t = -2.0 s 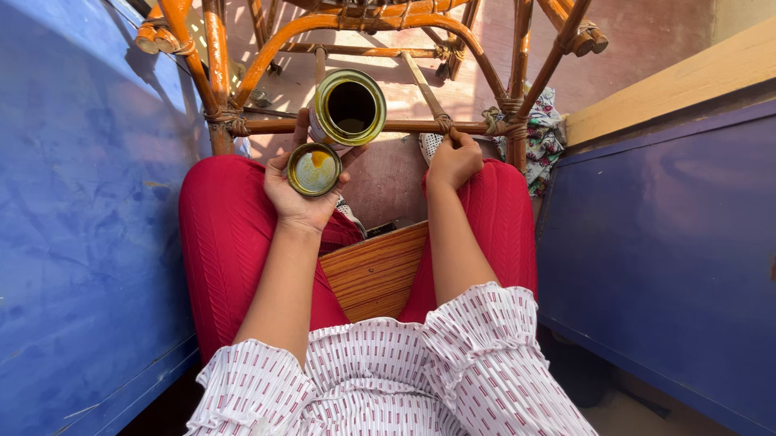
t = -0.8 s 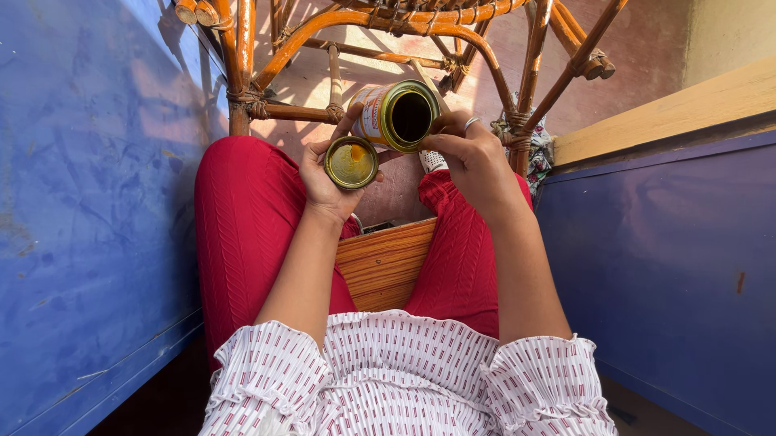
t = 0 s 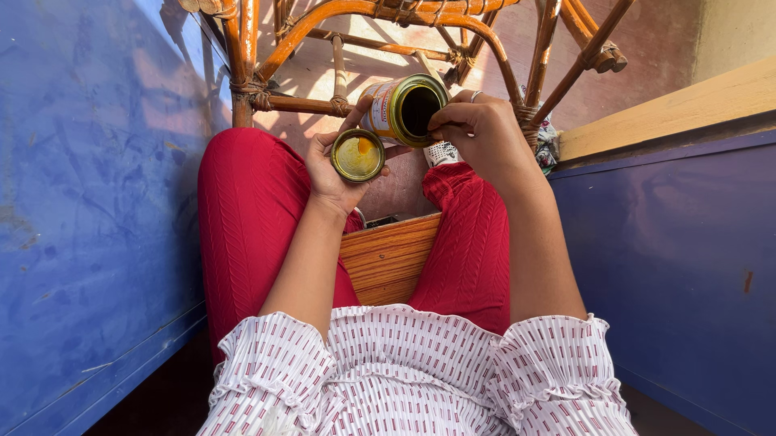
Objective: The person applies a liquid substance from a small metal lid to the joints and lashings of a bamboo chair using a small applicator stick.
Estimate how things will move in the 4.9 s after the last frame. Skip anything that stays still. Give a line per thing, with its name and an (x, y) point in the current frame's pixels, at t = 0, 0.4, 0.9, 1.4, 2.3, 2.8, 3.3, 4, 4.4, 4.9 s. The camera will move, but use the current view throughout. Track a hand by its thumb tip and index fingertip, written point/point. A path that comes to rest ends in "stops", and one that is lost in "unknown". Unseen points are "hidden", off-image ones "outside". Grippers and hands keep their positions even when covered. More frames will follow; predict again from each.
open varnish tin with orange and white label: (406, 110) (410, 114) (403, 111) (398, 108) (387, 101) (388, 92) (390, 98) (388, 101) (387, 105) (407, 100)
small brown applicator: hidden hidden hidden hidden hidden (457, 116) (414, 131) (401, 115) (425, 108) (455, 99)
left hand: (334, 129)/(371, 97) (337, 130)/(377, 101) (334, 131)/(370, 100) (326, 132)/(363, 99) (327, 128)/(361, 94) (317, 125)/(348, 83) (320, 130)/(354, 91) (327, 131)/(360, 99) (331, 133)/(364, 100) (333, 126)/(370, 89)
right hand: (438, 132)/(429, 116) (441, 136)/(426, 123) (414, 139)/(409, 123) (400, 129)/(403, 119) (403, 95)/(406, 90) (441, 121)/(445, 109) (423, 136)/(421, 122) (405, 119)/(411, 111) (416, 95)/(422, 91) (469, 104)/(475, 95)

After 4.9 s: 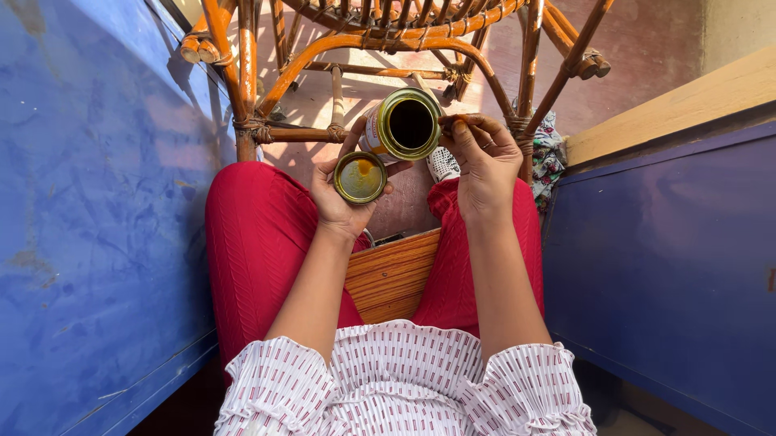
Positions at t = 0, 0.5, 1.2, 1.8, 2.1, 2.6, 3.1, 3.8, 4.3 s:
open varnish tin with orange and white label: (403, 126) (514, 145) (694, 184) (680, 202) (612, 226) (541, 238) (533, 242) (529, 250) (532, 258)
small round metal lid: (360, 178) (450, 174) (621, 172) (609, 184) (610, 161) (633, 173) (637, 167) (638, 164) (623, 171)
small brown applicator: (446, 122) (604, 137) hidden hidden hidden hidden hidden hidden (580, 231)
left hand: (334, 156)/(367, 119) (441, 144)/(479, 121) (638, 145)/(661, 155) (623, 159)/(633, 177) (618, 136)/(634, 150) (641, 140)/(658, 167) (644, 127)/(659, 166) (644, 122)/(661, 162) (636, 132)/(646, 167)
right hand: (461, 126)/(466, 117) (609, 140)/(609, 127) (672, 196)/(717, 184) (654, 212)/(690, 219) (590, 227)/(622, 239) (523, 231)/(543, 246) (523, 242)/(540, 253) (522, 256)/(536, 263) (580, 235)/(593, 231)

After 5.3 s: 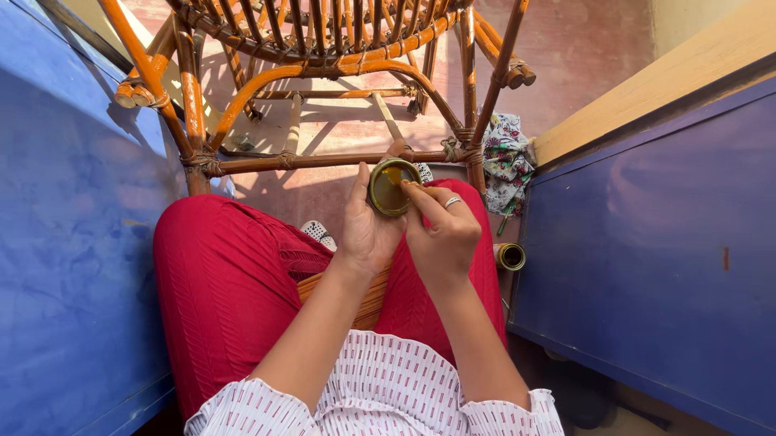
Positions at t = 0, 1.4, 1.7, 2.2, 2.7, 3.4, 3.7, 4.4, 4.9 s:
small round metal lid: (394, 187) (374, 199) (375, 198) (378, 202) (382, 206) (409, 182) (399, 186) (407, 186) (416, 186)
small brown applicator: (400, 183) (485, 176) (494, 183) (495, 177) (496, 168) (487, 174) (483, 189) (488, 165) (485, 166)
left hand: (359, 164)/(398, 144) (344, 179)/(378, 168) (346, 178)/(381, 167) (350, 182)/(386, 172) (356, 187)/(390, 175) (382, 164)/(418, 154) (370, 169)/(407, 155) (378, 170)/(416, 157) (386, 168)/(425, 156)
right hand: (413, 197)/(408, 178) (490, 186)/(486, 172) (500, 188)/(494, 180) (498, 183)/(502, 175) (500, 175)/(499, 166) (488, 176)/(492, 170) (482, 190)/(485, 184) (489, 169)/(495, 163) (484, 168)/(489, 164)

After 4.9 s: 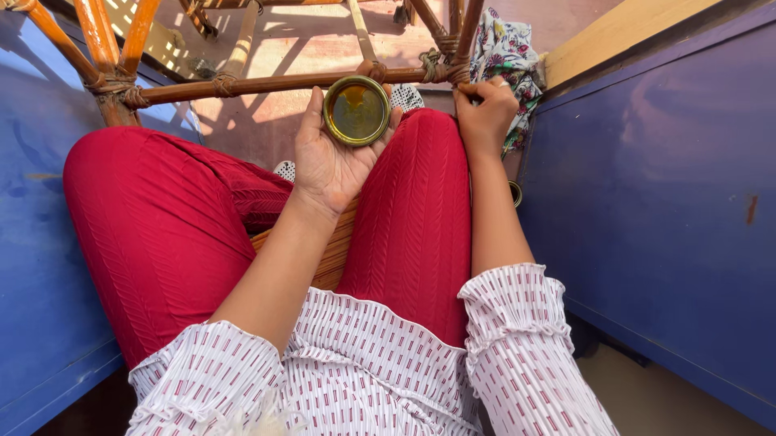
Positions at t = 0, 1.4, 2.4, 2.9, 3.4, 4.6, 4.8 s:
small round metal lid: (356, 110) (396, 116) (415, 136) (397, 128) (375, 118) (370, 119) (364, 120)
small brown applicator: (458, 87) (462, 109) (470, 101) (469, 123) hidden (456, 78) (456, 75)
left hand: (315, 87)/(366, 69) (360, 85)/(417, 82) (382, 103)/(436, 100) (364, 99)/(416, 90) (338, 93)/(389, 80) (333, 97)/(380, 82) (326, 97)/(374, 81)
right hand: (458, 90)/(464, 85) (467, 108)/(469, 101) (470, 100)/(469, 98) (473, 127)/(471, 119) (459, 103)/(452, 95) (463, 81)/(461, 73) (450, 94)/(438, 86)

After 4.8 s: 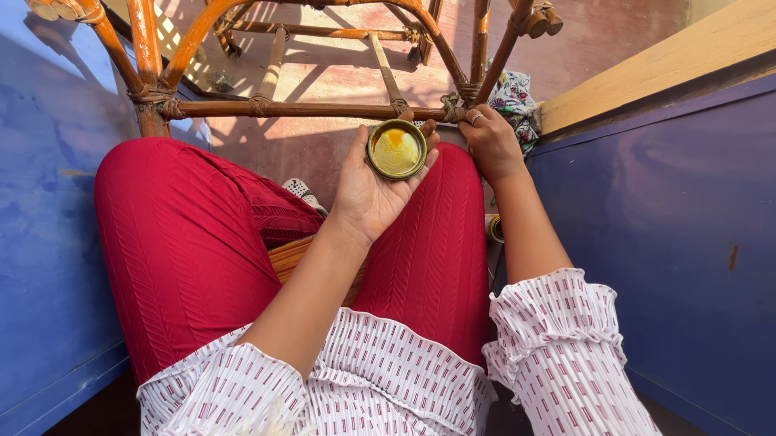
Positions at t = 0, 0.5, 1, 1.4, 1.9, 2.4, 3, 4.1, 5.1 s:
small round metal lid: (396, 149) (355, 133) (321, 139) (327, 148) (315, 152) (322, 152) (340, 138) (391, 125) (412, 136)
small brown applicator: (477, 114) (478, 109) (492, 115) (478, 89) (319, 146) (316, 148) (401, 117) (488, 123) (487, 114)
left hand: (363, 125)/(410, 115) (318, 110)/(366, 91) (278, 116)/(324, 96) (291, 134)/(329, 103) (279, 144)/(308, 101) (290, 142)/(323, 103) (302, 128)/(337, 91) (361, 109)/(398, 87) (383, 119)/(420, 96)
right hand: (470, 131)/(459, 122) (482, 117)/(482, 106) (491, 117)/(495, 108) (471, 95)/(477, 79) (335, 158)/(325, 138) (336, 164)/(323, 146) (406, 136)/(405, 118) (490, 127)/(491, 117) (488, 118)/(491, 110)

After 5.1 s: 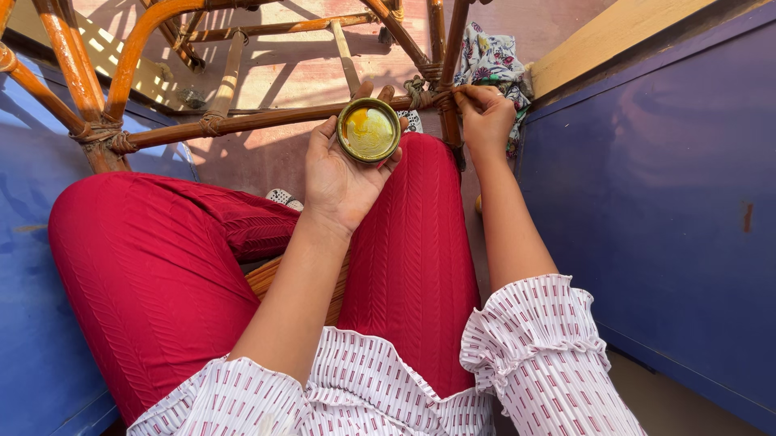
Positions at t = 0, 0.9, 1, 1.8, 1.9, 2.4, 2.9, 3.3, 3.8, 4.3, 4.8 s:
small round metal lid: (369, 130) (374, 126) (379, 124) (363, 130) (359, 132) (343, 140) (342, 134) (338, 145) (310, 137) (276, 152) (286, 154)
small brown applicator: (456, 90) (462, 78) (458, 76) (466, 48) (454, 70) (451, 73) (456, 47) (459, 40) outside (315, 131) (277, 155)
left hand: (334, 117)/(370, 86) (341, 113)/(377, 85) (348, 110)/(381, 83) (328, 119)/(362, 93) (324, 118)/(358, 89) (308, 131)/(342, 100) (304, 121)/(339, 87) (302, 133)/(335, 104) (272, 130)/(304, 94) (233, 142)/(257, 107) (256, 144)/(278, 110)
right hand: (458, 94)/(459, 85) (462, 78)/(465, 72) (460, 76)/(463, 71) (464, 57)/(467, 48) (455, 67)/(458, 59) (450, 66)/(456, 61) (454, 44)/(457, 41) (458, 32)/(460, 30) outside (320, 141)/(316, 125) (291, 162)/(278, 145)

